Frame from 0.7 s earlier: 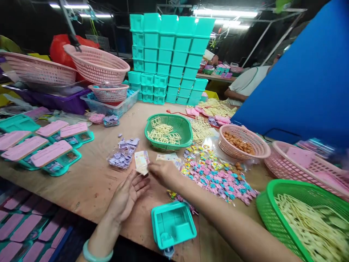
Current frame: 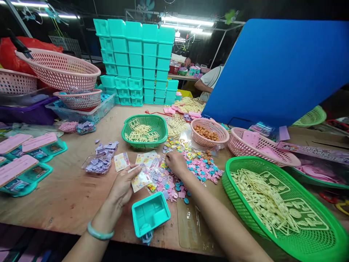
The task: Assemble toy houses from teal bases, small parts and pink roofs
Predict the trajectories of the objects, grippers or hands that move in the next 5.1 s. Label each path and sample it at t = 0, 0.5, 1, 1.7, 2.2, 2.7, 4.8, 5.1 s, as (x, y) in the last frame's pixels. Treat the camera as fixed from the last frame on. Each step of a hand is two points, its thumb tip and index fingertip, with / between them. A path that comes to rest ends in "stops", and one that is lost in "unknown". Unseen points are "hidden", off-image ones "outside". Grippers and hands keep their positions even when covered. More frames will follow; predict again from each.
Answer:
sticker sheet: (141, 180) (178, 186) (143, 162) hidden hidden hidden hidden hidden
cream plastic ladder parts frame: hidden hidden (151, 137) (158, 150) (167, 150) (164, 154) (193, 192) (176, 183)
cream plastic accessory frame: hidden hidden hidden hidden hidden (183, 130) (194, 192) (177, 183)
left hand: (146, 168)/(140, 166) (198, 191)/(196, 186) (146, 159)/(145, 155) (162, 145)/(163, 145) (173, 147)/(171, 145) (170, 156)/(169, 150) (187, 189)/(185, 178) (158, 208)/(147, 182)
right hand: (167, 157)/(165, 160) (198, 212)/(192, 199) (152, 135)/(152, 133) (161, 150)/(161, 150) (172, 136)/(173, 133) (174, 132)/(175, 134) (203, 202)/(193, 182) (174, 198)/(171, 186)

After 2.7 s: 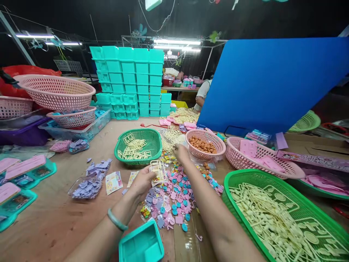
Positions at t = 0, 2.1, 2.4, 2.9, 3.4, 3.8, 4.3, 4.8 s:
teal toy house base: (141, 245) (141, 245) (141, 245) (141, 252) (148, 242) (148, 244) (148, 246) (148, 248)
cream plastic ladder parts frame: (158, 172) (189, 223) (168, 212) (142, 245) (147, 238) (147, 239) stops
cream plastic accessory frame: (179, 143) (190, 223) (170, 212) (144, 245) (148, 239) (149, 240) stops
large pink basket: (263, 159) (263, 159) (263, 159) (263, 159) (263, 159) (261, 152) (257, 147) (231, 132)
pile of pink toy roofs: (257, 154) (257, 154) (257, 154) (257, 154) (257, 154) (256, 151) (257, 140) (227, 127)
left hand: (163, 176)/(162, 168) (178, 220)/(178, 204) (144, 249)/(135, 211) outside/(130, 222) (155, 249)/(158, 204) (277, 154)/(282, 147) (250, 124)/(247, 126) (143, 136)/(140, 137)
right hand: (169, 146)/(171, 148) (195, 240)/(186, 210) (163, 233)/(162, 216) outside/(131, 232) outside/(156, 224) (281, 156)/(272, 151) (253, 152)/(247, 151) (241, 160)/(231, 150)

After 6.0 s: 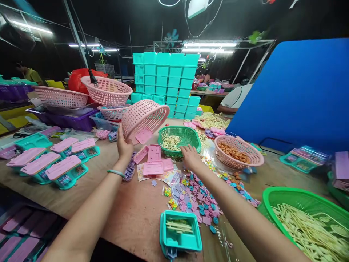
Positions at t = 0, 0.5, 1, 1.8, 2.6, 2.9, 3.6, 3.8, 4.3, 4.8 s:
teal toy house base: (181, 232) (181, 232) (181, 232) (181, 232) (181, 232) (181, 232) (175, 242) (174, 245) (176, 242) (160, 235)
large pink basket: (144, 122) (208, 98) (304, 155) (276, 165) stops
small pink basket of brown parts: (238, 152) (238, 152) (238, 148) (282, 162) (278, 167) stops
pink toy roof: hidden hidden (170, 162) (170, 162) (165, 171) (174, 176) (185, 231) (180, 233) (180, 232) (161, 217)
left hand: (129, 140)/(122, 122) (198, 130)/(195, 125) (236, 143)/(231, 144) (273, 157)/(265, 155) (146, 182)/(146, 177) (168, 170)/(167, 170) (162, 216)/(170, 202) (165, 222)/(171, 206) (174, 244)/(168, 199) (145, 217)/(150, 206)
right hand: (185, 155)/(180, 147) (216, 147)/(209, 136) (292, 163)/(286, 160) (287, 203)/(276, 194) (169, 164)/(166, 167) (175, 162)/(172, 164) (190, 250)/(178, 213) (184, 256)/(173, 216) (188, 249)/(175, 217) outside/(168, 205)

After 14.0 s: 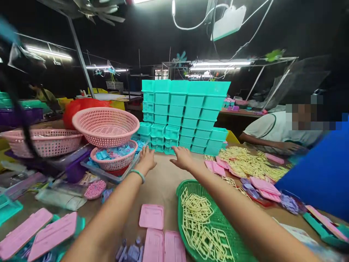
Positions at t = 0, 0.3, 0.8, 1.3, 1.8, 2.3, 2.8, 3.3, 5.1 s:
pair of teal toy house bases: hidden (152, 128) (153, 128) (147, 189) (119, 211) (136, 199) stops
teal toy house base: (172, 134) (172, 134) (172, 135) (166, 160) (156, 198) (158, 207) stops
teal toy house base: hidden hidden hidden (160, 138) (160, 138) (160, 138) (161, 146) (149, 184) (149, 184)
teal toy house base: hidden hidden hidden (175, 141) (175, 141) (175, 141) (177, 152) (170, 183) (170, 183)
left hand: (155, 163)/(154, 150) (155, 137)/(152, 127) (157, 130)/(157, 128) (145, 196)/(149, 194) (123, 216)/(126, 213) (159, 154)/(158, 147) (163, 145)/(164, 148) (156, 157)/(157, 154) unknown
right hand: (171, 159)/(171, 147) (172, 139)/(173, 131) (177, 133)/(174, 134) unknown

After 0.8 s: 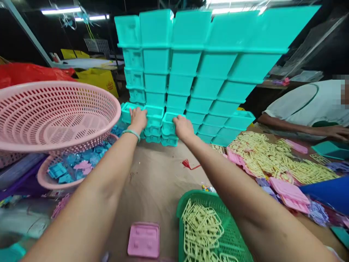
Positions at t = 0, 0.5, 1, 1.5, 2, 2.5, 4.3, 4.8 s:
pair of teal toy house bases: (143, 114) (134, 220) (101, 236) (122, 223) stops
teal toy house base: (171, 122) (162, 161) (150, 213) (151, 229) stops
teal toy house base: hidden (155, 125) (155, 125) (155, 125) (156, 139) (139, 197) stops
teal toy house base: hidden (174, 127) (174, 127) (174, 127) (177, 145) (167, 193) stops
teal toy house base: hidden hidden hidden hidden hidden hidden (174, 144) (203, 252)
left hand: (148, 116)/(149, 113) (130, 235)/(136, 231) (105, 247)/(110, 238) (151, 157)/(150, 146) (158, 141)/(160, 143) (148, 158)/(150, 154) unknown

